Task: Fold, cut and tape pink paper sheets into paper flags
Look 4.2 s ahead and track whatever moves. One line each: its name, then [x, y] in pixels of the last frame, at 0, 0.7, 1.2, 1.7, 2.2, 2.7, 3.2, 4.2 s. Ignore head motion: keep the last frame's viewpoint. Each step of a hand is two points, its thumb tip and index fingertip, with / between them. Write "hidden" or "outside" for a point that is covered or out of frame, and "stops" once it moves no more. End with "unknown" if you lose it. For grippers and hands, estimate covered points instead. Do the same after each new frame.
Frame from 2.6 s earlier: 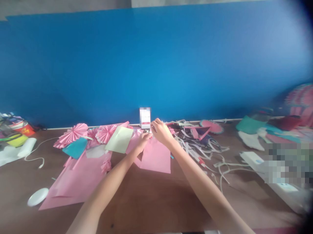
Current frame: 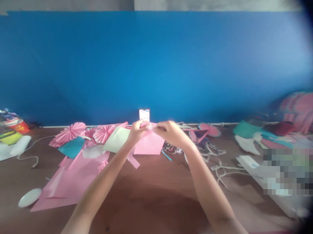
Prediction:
square pink paper sheet: [149, 140] [150, 139] [151, 131] [153, 130] [155, 139] [153, 141] stops
roll of white tape: [154, 129] [155, 123] [162, 113] [171, 114] [161, 121] [161, 119] [154, 124] [155, 124]
left hand: [151, 126]/[150, 125] [149, 123]/[148, 126] [139, 120]/[139, 120] [140, 120]/[140, 120] [150, 128]/[152, 124] [148, 122]/[144, 129] [147, 122]/[144, 129] [148, 123]/[151, 126]
right hand: [154, 128]/[163, 135] [156, 127]/[160, 133] [163, 116]/[164, 119] [165, 119]/[169, 114] [161, 125]/[160, 123] [160, 121]/[161, 122] [155, 124]/[156, 127] [155, 125]/[155, 127]

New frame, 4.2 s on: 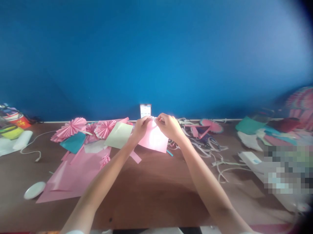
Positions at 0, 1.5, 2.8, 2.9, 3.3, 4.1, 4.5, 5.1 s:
square pink paper sheet: [153, 136] [153, 137] [142, 127] [142, 127] [138, 130] [142, 127] stops
roll of white tape: [157, 119] [158, 121] [164, 122] stops
left hand: [150, 118]/[153, 122] [152, 120]/[150, 127] [141, 113]/[142, 118] [141, 113]/[142, 118] [137, 114]/[138, 118] [135, 110]/[137, 112] stops
right hand: [157, 120]/[157, 123] [156, 121]/[157, 124] [162, 120]/[163, 125] [162, 120]/[163, 125] [161, 122]/[166, 129] [161, 122]/[165, 129] [163, 122]/[168, 128] [164, 122]/[169, 126]

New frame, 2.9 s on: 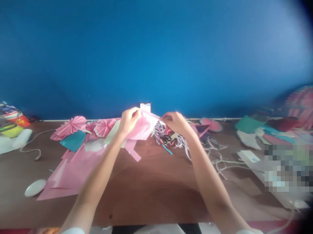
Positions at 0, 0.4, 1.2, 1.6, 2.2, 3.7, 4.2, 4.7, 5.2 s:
left hand: [140, 111]/[141, 116] [136, 113]/[137, 116] [134, 108]/[136, 111] [133, 107]/[135, 110] [134, 107]/[137, 109] [132, 107]/[134, 108] stops
right hand: [161, 119]/[162, 123] [160, 120]/[165, 127] [160, 121]/[164, 127] [162, 120]/[167, 127] [163, 120]/[168, 124] [164, 126]/[159, 120] [164, 126]/[158, 122] [165, 126]/[160, 123] [165, 126]/[160, 124]

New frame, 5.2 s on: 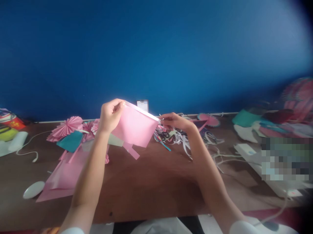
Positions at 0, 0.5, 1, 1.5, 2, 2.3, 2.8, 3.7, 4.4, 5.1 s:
square pink paper sheet: [135, 125] [135, 125] [136, 122] [139, 126] [140, 133] [141, 134] [140, 135] [146, 133] [145, 130] [138, 142]
roll of white tape: [163, 120] [163, 120] [166, 118] [162, 118] [158, 122] [157, 122] [157, 121] [171, 116] [154, 123] [155, 120]
left hand: [124, 104]/[127, 105] [124, 103]/[127, 105] [123, 102]/[125, 104] [125, 110]/[131, 115] [144, 123]/[145, 127] [149, 123]/[150, 127] [148, 123]/[148, 128] [131, 120]/[127, 125] [153, 126]/[154, 121] [150, 122]/[152, 124]
right hand: [161, 123]/[156, 121] [162, 122]/[158, 122] [163, 119]/[162, 123] [163, 119]/[160, 122] [160, 123]/[156, 126] [158, 124]/[154, 126] [156, 124]/[152, 125] [168, 118]/[166, 121] [152, 123]/[147, 126] [154, 120]/[152, 122]

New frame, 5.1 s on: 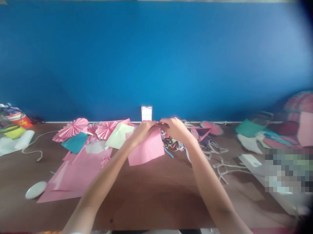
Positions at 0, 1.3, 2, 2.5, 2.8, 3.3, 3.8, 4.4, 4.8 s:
square pink paper sheet: [146, 146] [132, 134] [142, 126] [152, 126] [155, 122] [160, 135] [157, 134] [156, 135] [155, 136]
roll of white tape: [163, 125] [203, 103] [165, 117] [168, 115] [170, 114] [166, 120] [177, 110] [161, 121] [162, 122]
left hand: [157, 127]/[159, 129] [134, 109]/[133, 114] [129, 109]/[129, 117] unknown
right hand: [161, 125]/[159, 127] [207, 101]/[203, 99] [159, 116]/[164, 110] [163, 120]/[167, 109] [166, 120]/[169, 107] [165, 127]/[159, 115] [175, 112]/[171, 106] [160, 125]/[156, 122] [163, 125]/[157, 119]

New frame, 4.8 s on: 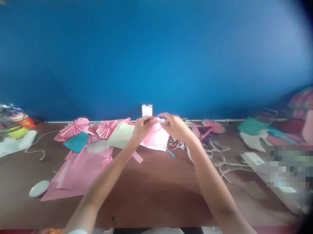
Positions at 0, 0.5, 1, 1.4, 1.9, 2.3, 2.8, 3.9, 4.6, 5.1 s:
square pink paper sheet: [155, 135] [154, 135] [155, 136] [155, 135] [155, 136] [155, 136] [153, 136] [146, 128] [144, 125] [144, 123]
roll of white tape: [162, 120] [161, 120] [162, 121] [163, 121] [163, 120] [163, 120] [161, 122] [167, 123] [171, 122] [172, 121]
left hand: [155, 118]/[157, 120] [155, 119]/[157, 121] [155, 120]/[157, 122] [156, 120]/[158, 121] [156, 120]/[158, 121] [157, 120]/[158, 123] [154, 119]/[154, 123] [140, 114]/[139, 116] [135, 110]/[132, 114] [134, 109]/[129, 113]
right hand: [163, 124]/[157, 118] [160, 123]/[157, 116] [161, 122]/[158, 114] [161, 122]/[159, 115] [161, 122]/[159, 115] [162, 122]/[159, 115] [159, 124]/[157, 116] [165, 126]/[162, 121] [169, 124]/[163, 121] [169, 123]/[164, 122]

